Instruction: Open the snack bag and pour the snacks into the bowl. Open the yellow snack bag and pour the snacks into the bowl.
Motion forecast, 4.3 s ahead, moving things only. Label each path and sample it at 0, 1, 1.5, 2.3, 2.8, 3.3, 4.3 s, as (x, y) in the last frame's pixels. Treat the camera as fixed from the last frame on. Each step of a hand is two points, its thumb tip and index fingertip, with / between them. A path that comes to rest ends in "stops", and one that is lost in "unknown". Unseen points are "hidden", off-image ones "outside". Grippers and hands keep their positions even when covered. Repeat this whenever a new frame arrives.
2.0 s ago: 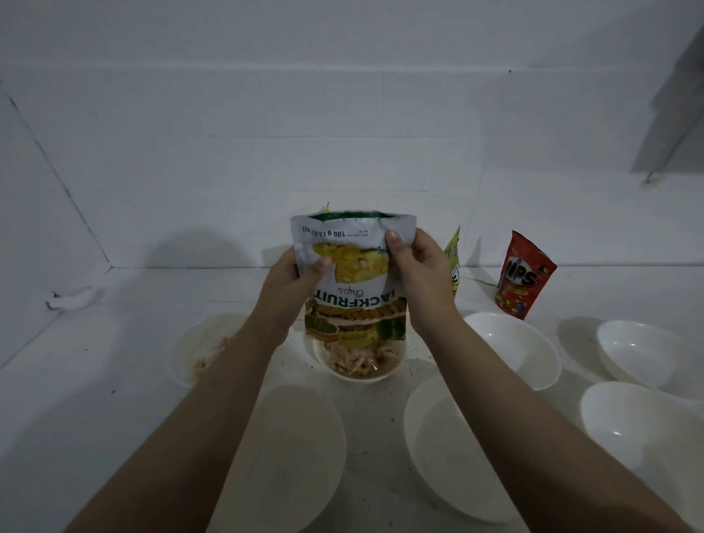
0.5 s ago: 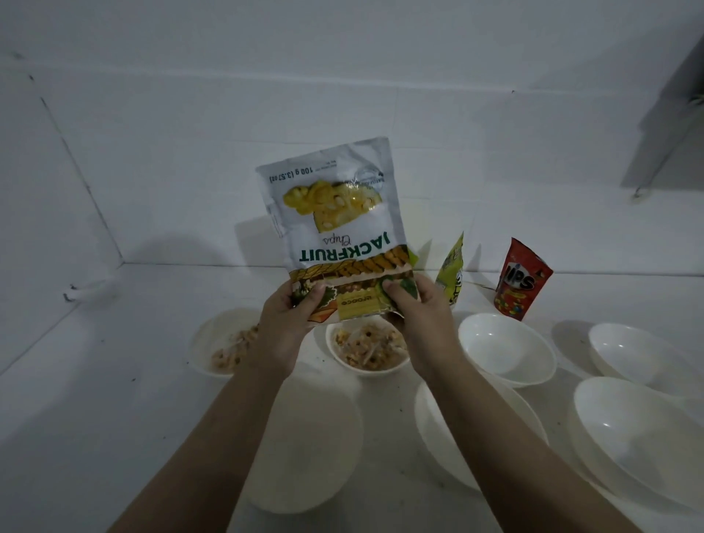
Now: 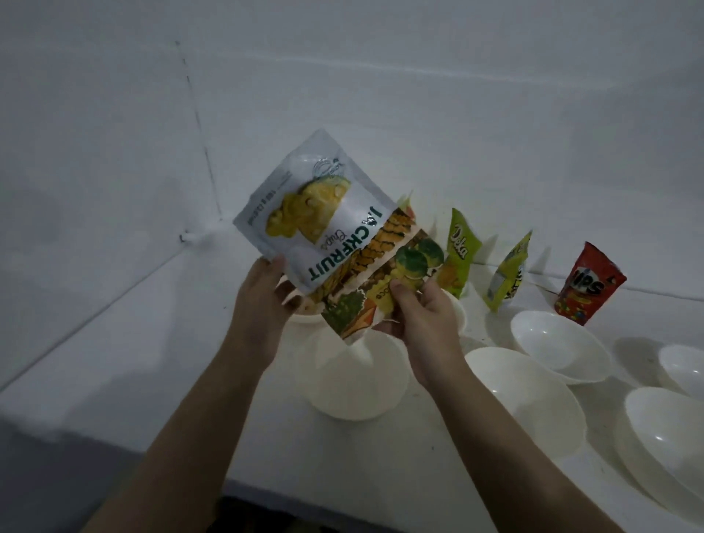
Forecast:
jackfruit chips bag: (336, 236) outside outside hidden hidden hidden hidden
yellow snack bag: hidden hidden hidden hidden (404, 243) (404, 243) (404, 203)
left hand: (288, 253)/(297, 251) outside outside outside (185, 277)/(213, 266) (391, 218)/(406, 220) (379, 190)/(388, 187)
right hand: (396, 282)/(391, 268) outside outside outside (317, 250)/(298, 263) (483, 210)/(471, 223) (421, 183)/(415, 198)

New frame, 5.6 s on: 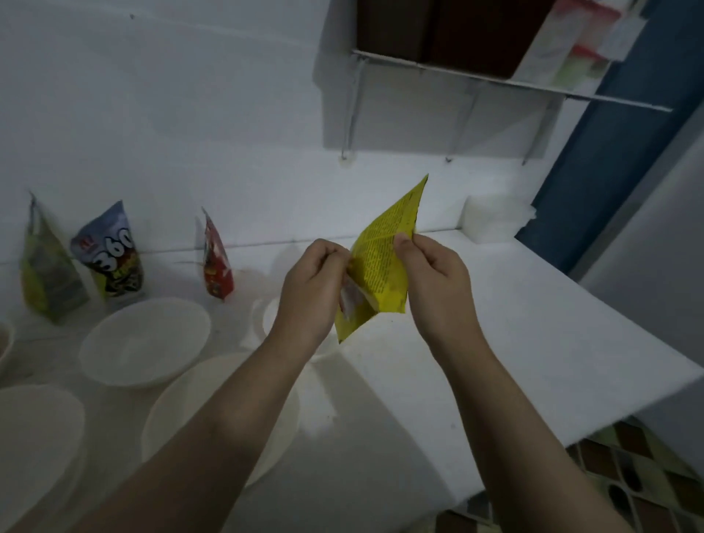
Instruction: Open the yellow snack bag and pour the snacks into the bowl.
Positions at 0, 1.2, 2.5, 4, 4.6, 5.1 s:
yellow snack bag: (377, 267) (418, 354) (409, 346) (412, 346) (438, 279) (394, 268)
left hand: (339, 251)/(349, 265) (423, 294)/(420, 321) (414, 299)/(409, 323) (400, 302)/(407, 317) (387, 280)/(401, 289) (354, 273)/(365, 273)
right hand: (401, 232)/(411, 275) (433, 310)/(440, 332) (421, 312)/(424, 326) (429, 311)/(449, 331) (478, 255)/(483, 280) (472, 245)/(476, 282)

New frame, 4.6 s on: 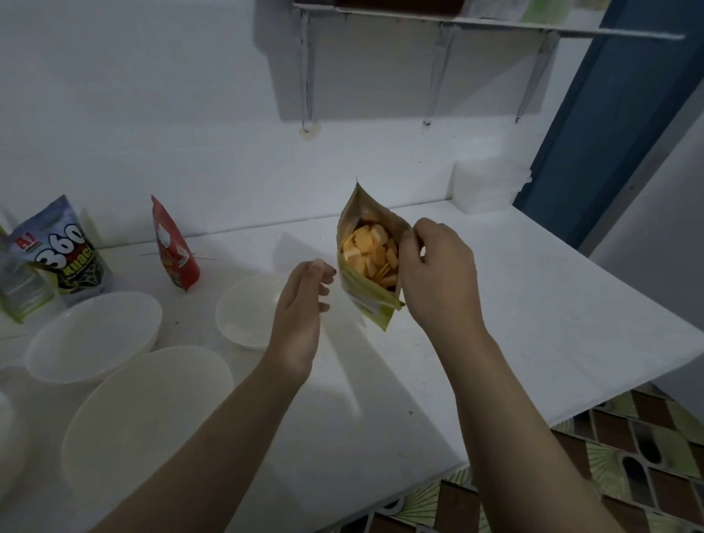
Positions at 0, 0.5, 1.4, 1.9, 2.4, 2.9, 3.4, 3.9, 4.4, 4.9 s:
yellow snack bag: (372, 259) (323, 250) outside outside outside outside outside outside outside outside
left hand: (319, 263)/(335, 272) (294, 257)/(310, 256) outside outside outside outside outside outside outside outside
right hand: (414, 230)/(416, 258) (376, 221)/(383, 263) outside outside outside (51, 235)/(39, 242) (54, 246)/(46, 251) (53, 244)/(42, 250) (48, 235)/(47, 242) (52, 240)/(43, 247)

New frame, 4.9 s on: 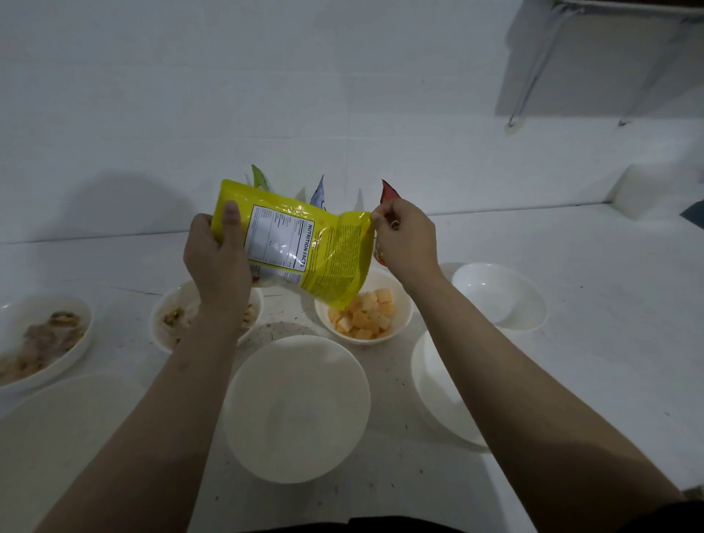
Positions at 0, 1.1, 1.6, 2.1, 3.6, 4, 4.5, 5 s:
yellow snack bag: (294, 243) (289, 241) (288, 241) (289, 242) (291, 239) (297, 234) (297, 236) (279, 231)
left hand: (230, 203)/(229, 237) (222, 203)/(222, 237) (222, 200)/(221, 235) (223, 199)/(221, 234) (225, 190)/(219, 230) (232, 187)/(225, 226) (231, 188)/(226, 225) (203, 190)/(205, 231)
right hand: (376, 216)/(370, 222) (369, 206)/(364, 212) (373, 211)/(368, 216) (370, 207)/(365, 213) (381, 220)/(375, 225) (386, 224)/(381, 228) (384, 221)/(379, 226) (367, 201)/(361, 208)

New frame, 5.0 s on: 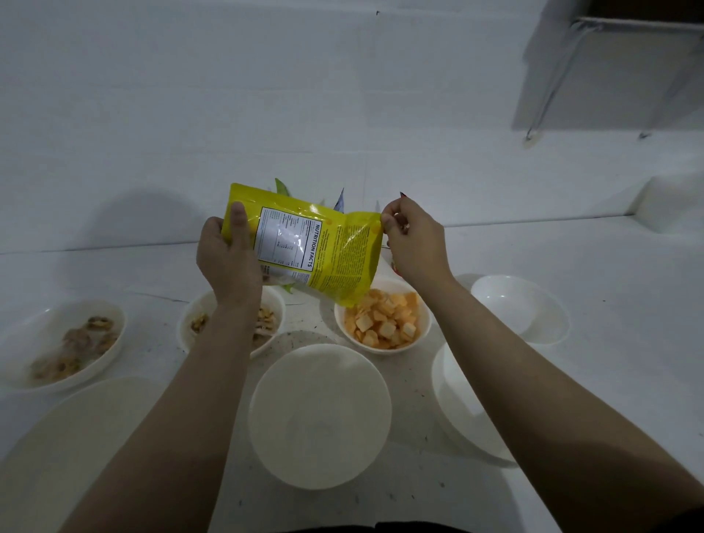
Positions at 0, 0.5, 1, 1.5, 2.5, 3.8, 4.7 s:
yellow snack bag: (305, 243) (309, 237) (414, 242) (503, 255) (516, 260) (520, 243) (519, 243)
left hand: (235, 203)/(235, 243) (233, 206)/(239, 243) (342, 211)/(352, 245) (464, 213)/(447, 250) (488, 209)/(471, 243) (490, 194)/(471, 228) (494, 190)/(475, 223)
right hand: (389, 214)/(383, 221) (396, 195)/(389, 200) (498, 197)/(490, 201) (566, 228)/(557, 233) (571, 248)/(564, 255) (580, 237)/(574, 243) (568, 232)/(550, 236)

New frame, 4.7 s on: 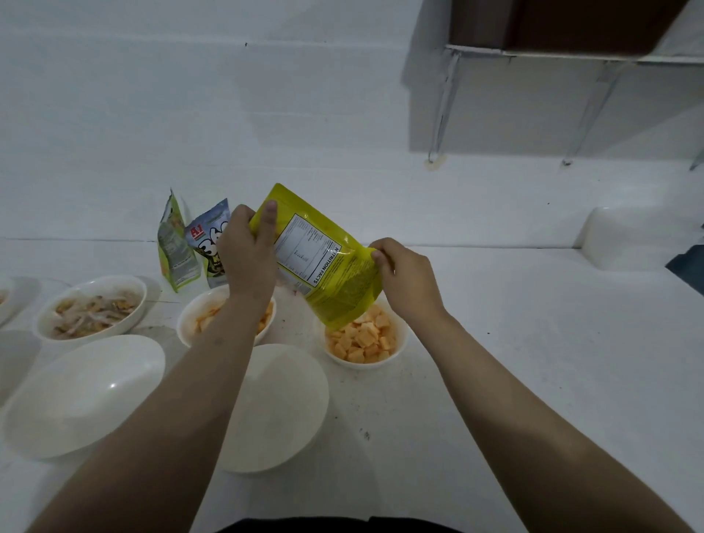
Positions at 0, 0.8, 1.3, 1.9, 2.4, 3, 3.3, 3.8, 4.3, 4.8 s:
yellow snack bag: (316, 256) (328, 250) (355, 254) (358, 260) (368, 267) (379, 251) (381, 245) (364, 252) (361, 223) (140, 193)
left hand: (269, 201)/(261, 232) (279, 243)/(284, 246) (336, 234)/(320, 218) (360, 262)/(313, 219) (338, 230)/(339, 227) (353, 260)/(353, 240) (341, 285)/(347, 266) (318, 215)/(329, 210) (309, 200)/(316, 190) (46, 237)/(66, 215)
right hand: (378, 250)/(368, 253) (401, 258)/(391, 261) (403, 279)/(396, 260) (407, 229)/(399, 215) (397, 237)/(402, 217) (416, 219)/(409, 218) (421, 215)/(412, 218) (382, 259)/(383, 247) (415, 251)/(428, 250) (224, 262)/(212, 243)

